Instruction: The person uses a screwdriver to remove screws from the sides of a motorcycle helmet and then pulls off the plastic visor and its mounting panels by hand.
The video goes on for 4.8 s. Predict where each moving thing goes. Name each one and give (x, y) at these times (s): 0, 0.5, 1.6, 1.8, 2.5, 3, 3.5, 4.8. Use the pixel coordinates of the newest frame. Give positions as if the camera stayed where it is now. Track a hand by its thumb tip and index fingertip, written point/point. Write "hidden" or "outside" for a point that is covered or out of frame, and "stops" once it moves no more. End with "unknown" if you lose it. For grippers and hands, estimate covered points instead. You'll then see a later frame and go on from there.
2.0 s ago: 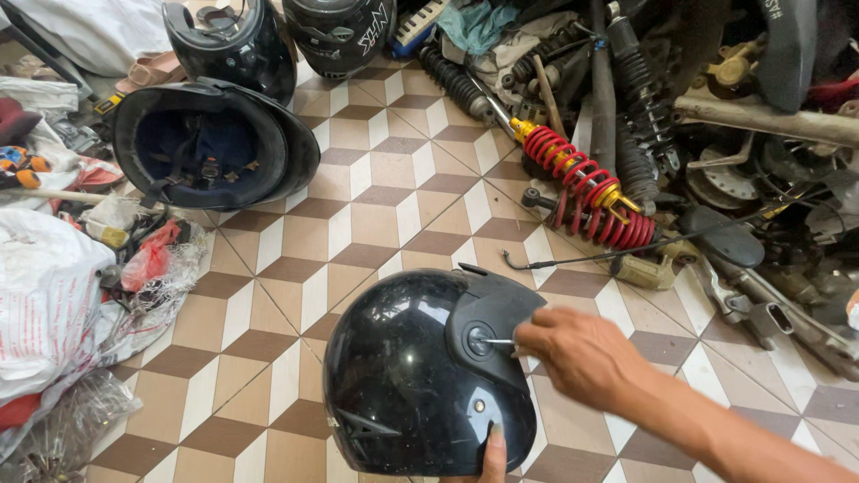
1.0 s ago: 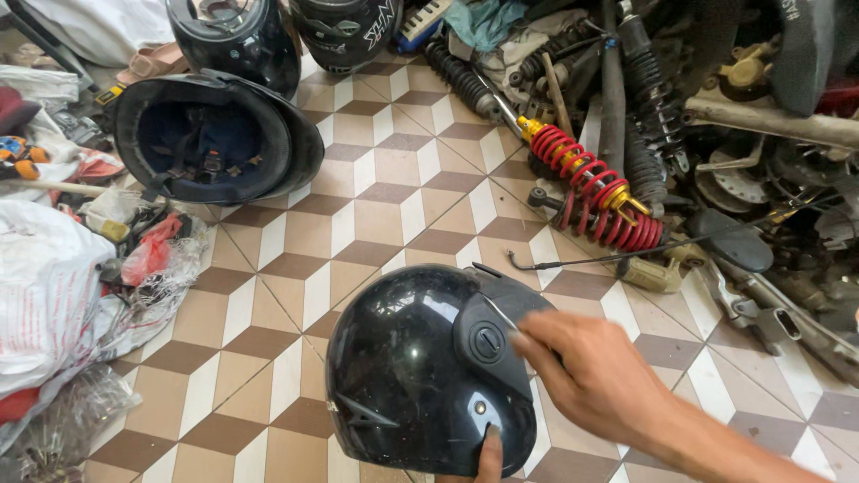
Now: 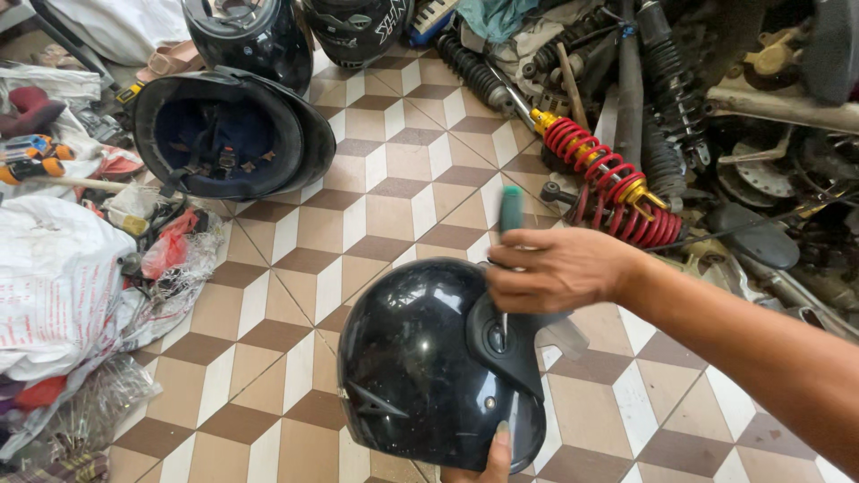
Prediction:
green-handled screwdriver: (509, 248) (532, 350) (534, 328) (524, 336) (522, 326) stops
round black visor screw: (498, 335) (488, 334) (476, 321) stops
left hand: (503, 435)/(455, 391) (500, 427)/(457, 397) (499, 415)/(465, 386) (496, 413)/(456, 385) (496, 410)/(452, 387) stops
right hand: (521, 285)/(506, 284) (486, 359)/(502, 314) (480, 340)/(483, 294) (484, 344)/(477, 291) (467, 336)/(479, 282) (470, 335)/(470, 283) (469, 339)/(476, 275) (470, 338)/(483, 272)

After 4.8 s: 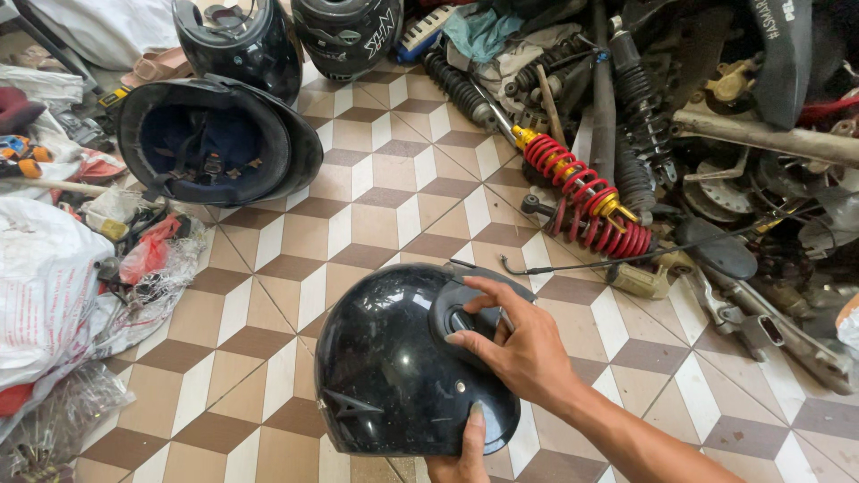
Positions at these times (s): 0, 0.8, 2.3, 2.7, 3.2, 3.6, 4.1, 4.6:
black open-face helmet with broken visor: (419, 361) (419, 362) (414, 363) (419, 356) (417, 329) (466, 341) (450, 348) (437, 361)
green-handled screwdriver: (507, 326) (507, 333) (550, 417) (563, 339) (576, 396) (567, 399) (557, 401) (550, 403)
round black visor screw: (460, 322) (461, 324) hidden (538, 400) stops
round black visor screw: hidden hidden hidden hidden hidden (440, 251) (436, 289) (436, 329)
left hand: (478, 413)/(434, 394) (477, 413)/(435, 395) (468, 415)/(431, 393) (470, 414)/(426, 379) (483, 446)/(477, 403) (429, 438)/(430, 414) (405, 421)/(415, 398) (341, 373)/(332, 348)
right hand: (457, 343)/(470, 280) (468, 345)/(467, 281) (545, 424)/(538, 396) (518, 333)/(523, 316) (545, 329)/(527, 335) (545, 348)/(508, 375) (531, 355)/(500, 366) (539, 366)/(519, 383)

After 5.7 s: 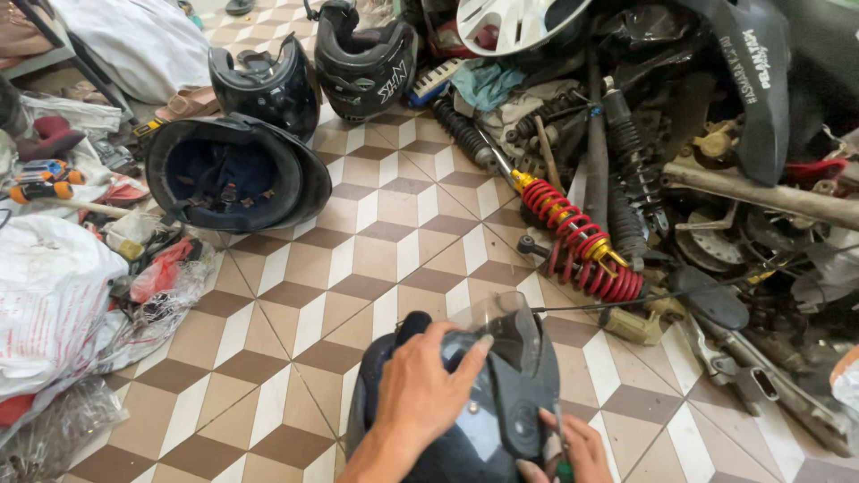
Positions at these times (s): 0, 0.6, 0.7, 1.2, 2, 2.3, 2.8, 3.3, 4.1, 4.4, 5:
black open-face helmet with broken visor: (456, 407) (407, 410) (407, 410) (400, 418) (393, 406) (395, 400) (393, 397) (391, 407) (402, 411) (404, 401) (411, 396)
green-handled screwdriver: (562, 463) (520, 452) (516, 447) (512, 441) (508, 440) (507, 415) (482, 343) (457, 320) (501, 451) (500, 445) (523, 373)
round black visor screw: (522, 427) (458, 387) (459, 391) (449, 402) (453, 408) (453, 410) (451, 408) (449, 407) (464, 399) stops
left hand: (480, 348)/(455, 329) (446, 352)/(396, 313) (448, 355)/(401, 311) (428, 347)/(402, 316) (410, 343)/(401, 313) (415, 343)/(407, 315) (425, 350)/(417, 318) (421, 349)/(413, 317) (421, 338)/(406, 309) (423, 335)/(409, 307) (429, 338)/(416, 308)
right hand: (524, 455)/(553, 418) (521, 459)/(514, 430) (516, 451)/(509, 427) (503, 456)/(492, 411) (509, 465)/(486, 419) (513, 444)/(480, 411) (500, 366)/(460, 367) (482, 370)/(438, 363) (494, 464)/(486, 413) (491, 463)/(486, 417) (545, 396)/(490, 378)

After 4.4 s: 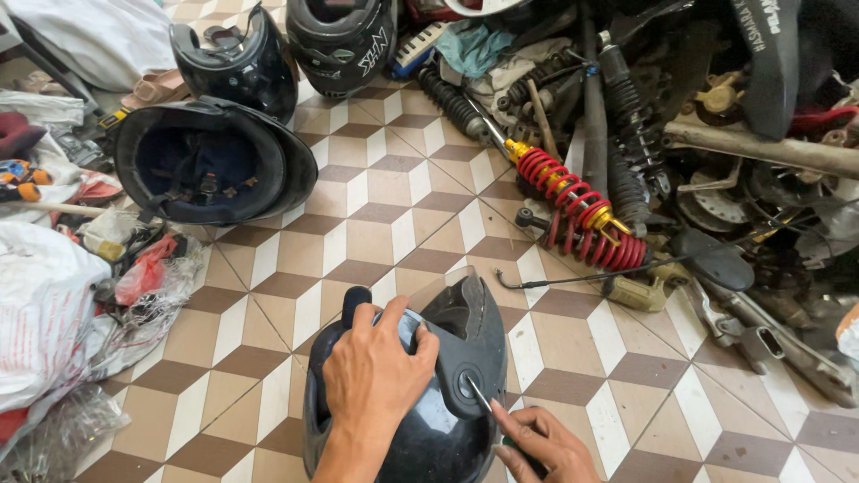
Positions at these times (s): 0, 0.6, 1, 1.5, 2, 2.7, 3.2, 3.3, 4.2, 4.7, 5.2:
black open-face helmet with broken visor: (405, 398) (413, 393) (416, 383) (408, 384) (409, 390) (408, 393) (401, 390) (399, 392) (394, 392) (402, 389) (401, 404)
green-handled screwdriver: (507, 432) (528, 360) (502, 309) (524, 317) (505, 431) (516, 355) (489, 314) (517, 326) (510, 358) (473, 296) (505, 419)
round black visor screw: (468, 384) (471, 384) (473, 382) (469, 374) (468, 372) (465, 372) (462, 376) (462, 377) (461, 387) (451, 380) (451, 371)
left hand: (422, 328)/(405, 298) (429, 331)/(413, 299) (429, 326)/(414, 298) (423, 322)/(403, 292) (420, 323)/(400, 292) (415, 327)/(397, 296) (415, 328)/(398, 296) (414, 326)/(398, 296) (413, 331)/(402, 299) (408, 326)/(393, 293) (396, 329)/(377, 306)
right hand: (499, 451)/(492, 405) (552, 381)/(494, 367) (514, 329)/(471, 342) (530, 336)/(517, 284) (494, 440)/(490, 391) (541, 374)/(484, 347) (512, 318)/(460, 313) (526, 346)/(478, 319) (527, 374)/(475, 360) (488, 322)/(442, 347) (501, 428)/(487, 384)

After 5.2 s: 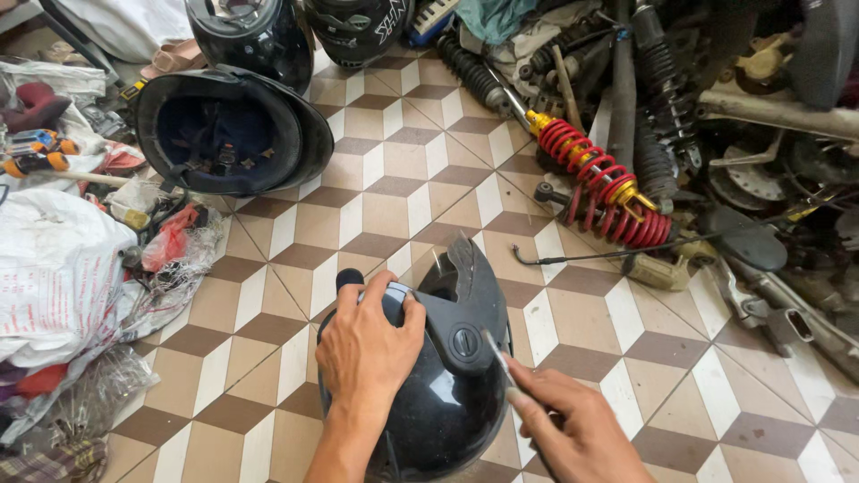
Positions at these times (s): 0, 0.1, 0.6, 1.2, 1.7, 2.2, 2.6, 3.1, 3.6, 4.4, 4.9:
black open-face helmet with broken visor: (413, 373) (412, 375) (406, 373) (408, 370) (409, 342) (406, 348) (407, 359) (405, 362) (403, 368) stops
green-handled screwdriver: (518, 389) (512, 395) (496, 404) (529, 352) (498, 293) (531, 339) (537, 356) (541, 358) (521, 351) (535, 332) (528, 332)
right hand: (514, 398)/(500, 355) (501, 402)/(493, 358) (482, 404)/(485, 363) (542, 375)/(491, 328) (514, 297)/(467, 318) (547, 360)/(504, 329) (562, 376)/(501, 343) (548, 380)/(538, 347) (529, 352)/(489, 279) (544, 317)/(563, 289) (546, 350)/(558, 307)

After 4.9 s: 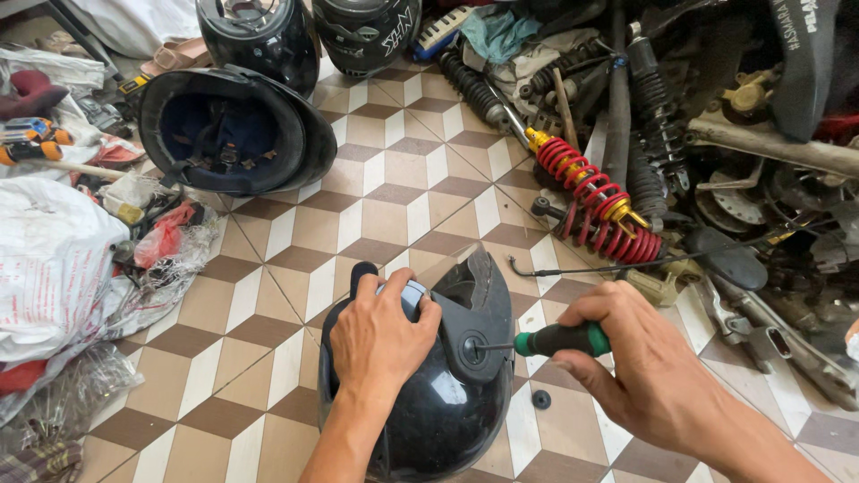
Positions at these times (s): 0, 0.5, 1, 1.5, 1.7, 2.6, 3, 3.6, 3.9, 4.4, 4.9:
green-handled screwdriver: (544, 342) (536, 335) (535, 339) (534, 344) (531, 341) (534, 359) (536, 336) (529, 353) (527, 335) (527, 347) (532, 330)
left hand: (425, 299)/(410, 279) (424, 298)/(409, 278) (426, 298)/(411, 277) (423, 299)/(408, 275) (423, 298)/(409, 279) (448, 303)/(407, 278) (436, 301)/(406, 279) stops
right hand: (560, 361)/(574, 318) (562, 363)/(553, 289) (543, 337)/(546, 304) (570, 364)/(540, 308) (556, 374)/(533, 282) (558, 378)/(527, 296) (543, 339)/(545, 284) (538, 386)/(521, 316) (545, 371)/(528, 287) (545, 381)/(541, 304) (541, 348)/(555, 290)

